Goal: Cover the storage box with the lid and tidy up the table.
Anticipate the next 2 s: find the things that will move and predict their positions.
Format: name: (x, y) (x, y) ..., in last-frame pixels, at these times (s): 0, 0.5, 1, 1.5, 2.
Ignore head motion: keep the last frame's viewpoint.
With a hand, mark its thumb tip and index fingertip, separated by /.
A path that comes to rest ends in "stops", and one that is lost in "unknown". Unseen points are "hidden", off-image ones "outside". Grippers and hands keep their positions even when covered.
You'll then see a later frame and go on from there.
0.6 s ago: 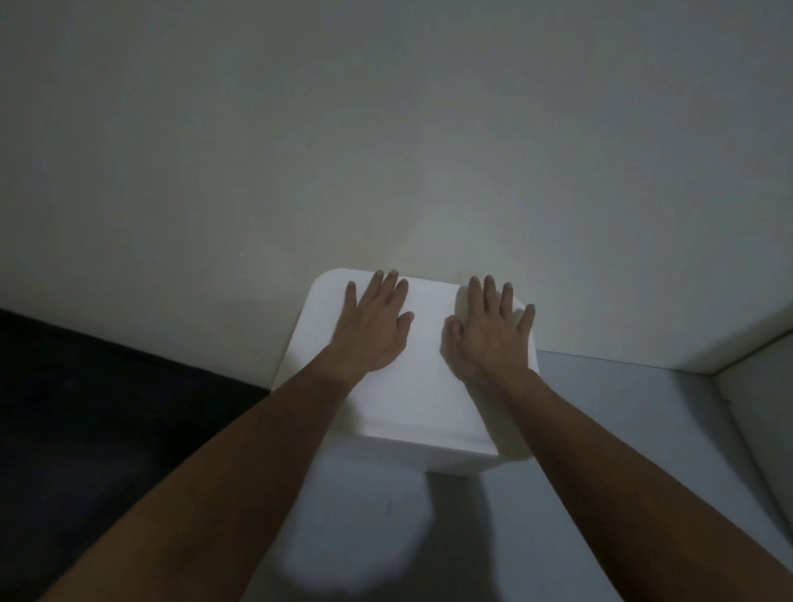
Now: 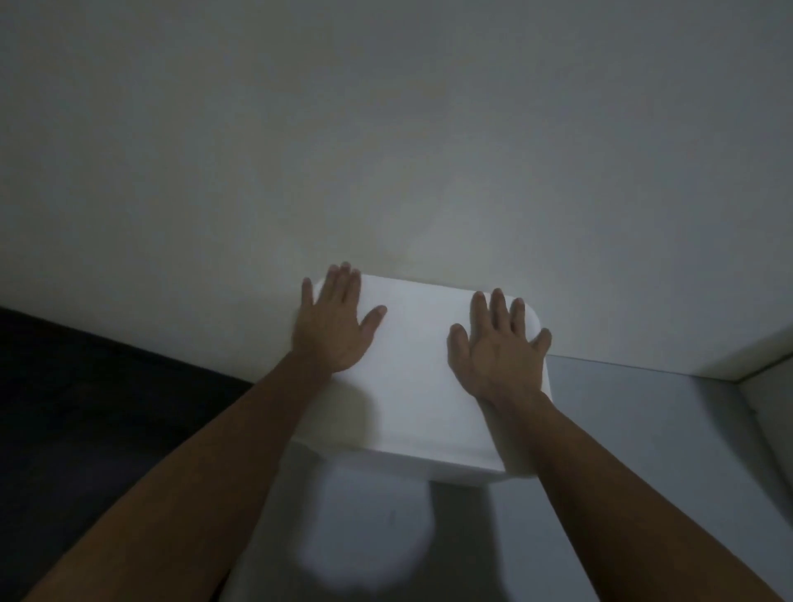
white storage box with lid: (415, 376) (415, 376) (415, 376) (412, 372) (418, 353)
left hand: (382, 308)/(354, 273) (351, 290)/(335, 260) (342, 302)/(324, 307) (369, 503)/(383, 369) (384, 425)/(393, 331)
right hand: (459, 327)/(481, 295) (455, 328)/(482, 296) (481, 346)/(497, 324) (431, 496)/(455, 363) (444, 435)/(455, 340)

